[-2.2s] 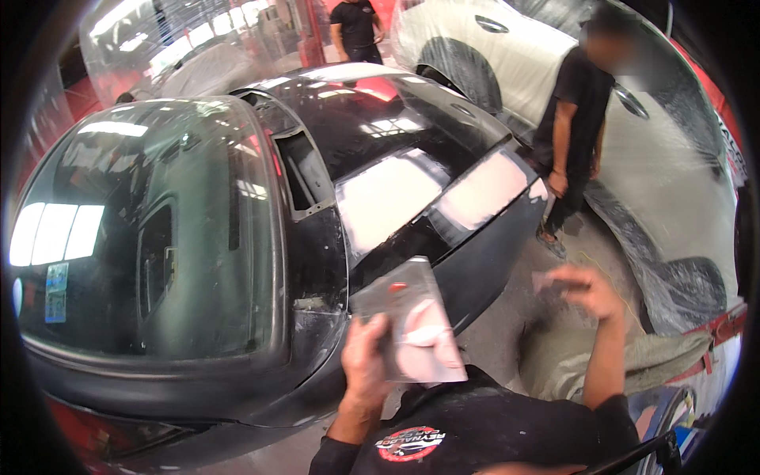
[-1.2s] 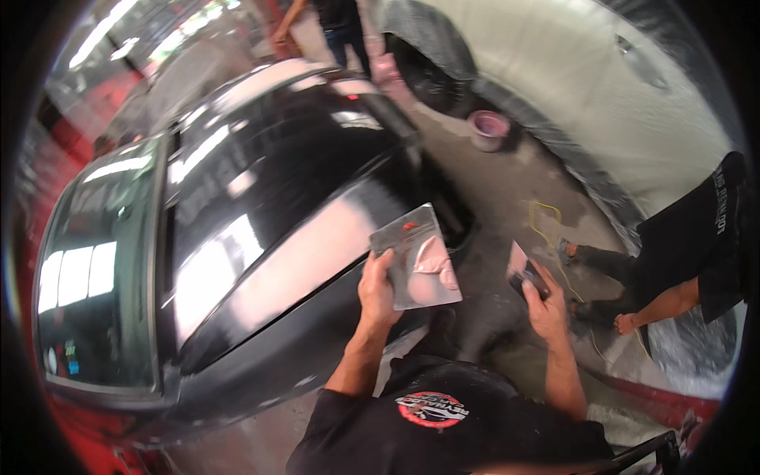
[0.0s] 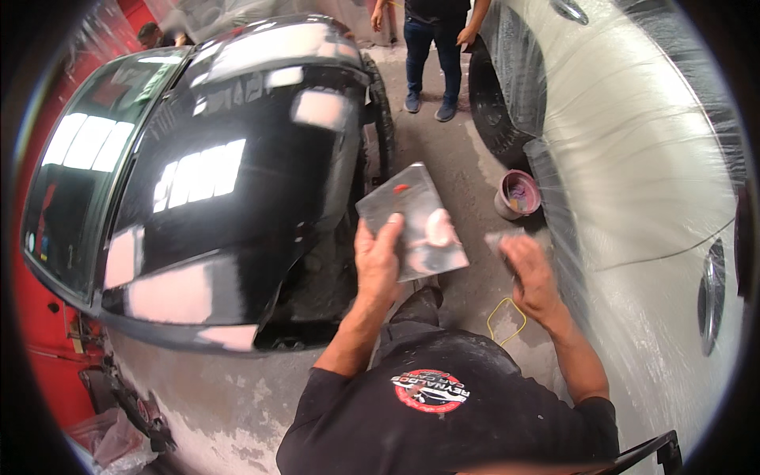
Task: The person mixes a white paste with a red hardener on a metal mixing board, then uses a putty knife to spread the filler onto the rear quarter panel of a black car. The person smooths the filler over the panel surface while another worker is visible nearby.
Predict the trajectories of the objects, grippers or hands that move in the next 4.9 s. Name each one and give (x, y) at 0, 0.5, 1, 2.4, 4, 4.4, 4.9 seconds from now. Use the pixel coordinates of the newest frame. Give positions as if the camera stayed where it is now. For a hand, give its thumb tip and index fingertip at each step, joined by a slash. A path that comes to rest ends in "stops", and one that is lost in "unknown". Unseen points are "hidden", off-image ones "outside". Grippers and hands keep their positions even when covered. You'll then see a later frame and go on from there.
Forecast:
metal mixing board: (412, 224) (421, 100) (398, 71) (298, 59) (323, 91) (321, 102) (316, 89)
flat metal putty knife: (503, 247) (452, 119) (432, 68) (334, 17) (226, 58) (265, 44) (304, 19)
left hand: (396, 220)/(389, 201) (422, 105)/(415, 94) (392, 68)/(384, 67) (293, 59)/(281, 63) (316, 93)/(302, 102) (310, 106)/(300, 110) (308, 92)/(296, 99)
right hand: (518, 276)/(501, 247) (458, 139)/(436, 117) (453, 84)/(432, 61) (340, 14)/(329, 14) (228, 52)/(222, 59) (275, 36)/(262, 44) (315, 20)/(299, 23)

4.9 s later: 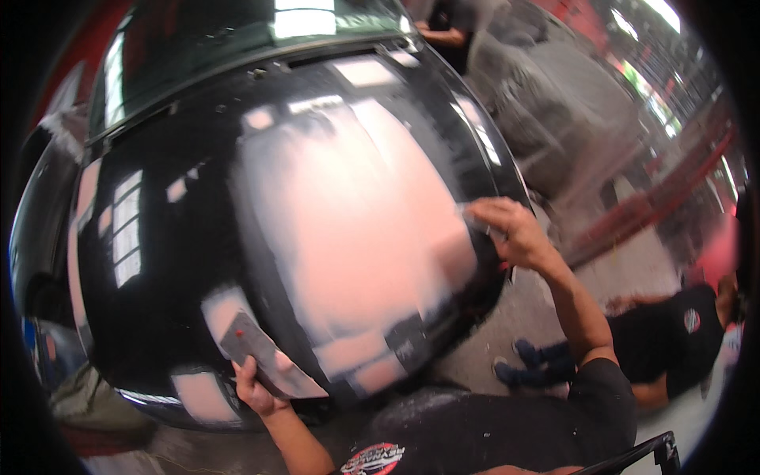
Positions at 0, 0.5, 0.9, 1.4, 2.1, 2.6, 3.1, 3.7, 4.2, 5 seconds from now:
metal mixing board: (270, 359) (269, 363) (267, 362) (270, 358) (270, 360) (267, 353) (270, 358) (263, 371) (257, 358) (363, 342)
flat metal putty knife: (477, 215) (356, 107) (423, 216) (480, 251) (330, 117) (423, 258) (454, 196) (353, 115) (460, 269) (456, 303)
left hand: (244, 357)/(240, 336) (245, 365)/(237, 343) (241, 361)/(239, 340) (244, 359)/(243, 337) (249, 363)/(242, 339) (244, 357)/(242, 333) (246, 359)/(241, 336) (238, 371)/(232, 351) (232, 358)/(232, 337) (348, 343)/(344, 315)
right hand: (486, 238)/(463, 213) (377, 110)/(355, 104) (443, 221)/(416, 202) (493, 253)/(463, 234) (357, 119)/(331, 113) (438, 271)/(417, 243) (451, 219)/(442, 184) (380, 115)/(355, 108) (466, 291)/(450, 267) (455, 333)/(439, 317)

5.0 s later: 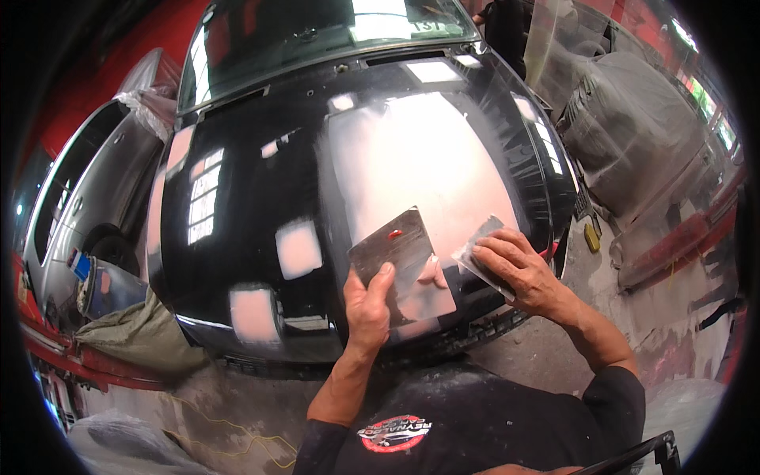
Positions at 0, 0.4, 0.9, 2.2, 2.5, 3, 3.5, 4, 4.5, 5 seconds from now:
metal mixing board: (401, 268) (329, 260) (339, 290) (342, 283) (336, 288) (332, 289) (336, 288) (334, 294) (331, 294) (334, 289)
flat metal putty knife: (487, 253) (456, 265) (392, 103) (453, 148) (399, 105) (407, 149) (469, 279) (404, 106) (397, 123) (469, 268)
left hand: (388, 265)/(390, 244) (319, 268)/(306, 246) (317, 289)/(317, 267) (320, 280)/(321, 258) (317, 285)/(317, 262) (310, 285)/(311, 265) (314, 283)/(317, 262) (313, 291)/(313, 266) (310, 291)/(310, 268) (313, 286)/(315, 263)
right hand: (485, 285)/(469, 259) (471, 277)/(436, 255) (415, 102)/(394, 98) (468, 161)/(445, 139) (415, 110)/(395, 103) (426, 157)/(407, 147) (467, 296)/(454, 276) (430, 110)/(408, 103) (418, 128)/(398, 122) (470, 285)/(455, 268)

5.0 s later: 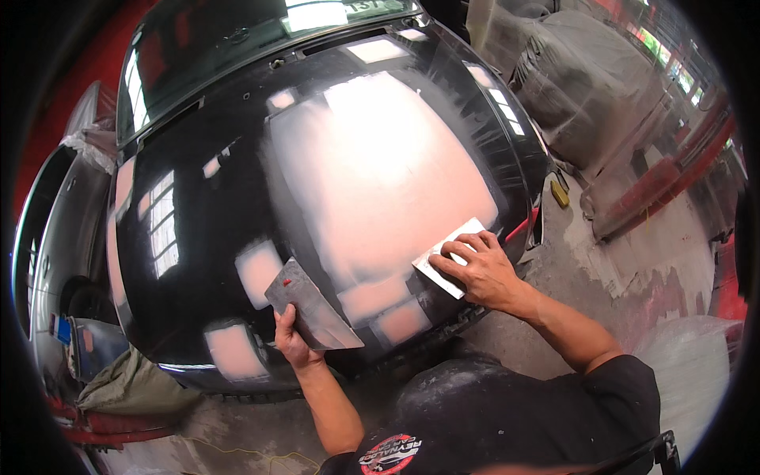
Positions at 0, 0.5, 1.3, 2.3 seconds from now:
metal mixing board: (310, 308) (352, 264) (324, 319) (370, 292)
flat metal putty knife: (450, 256) (421, 257) (345, 107) (443, 268)
left hand: (288, 310)/(284, 284) (327, 272)/(323, 252) (298, 317)/(293, 299) (341, 292)/(337, 273)
right hand: (453, 275)/(435, 260) (437, 279)/(407, 267) (367, 111)/(343, 108) (469, 307)/(444, 287)

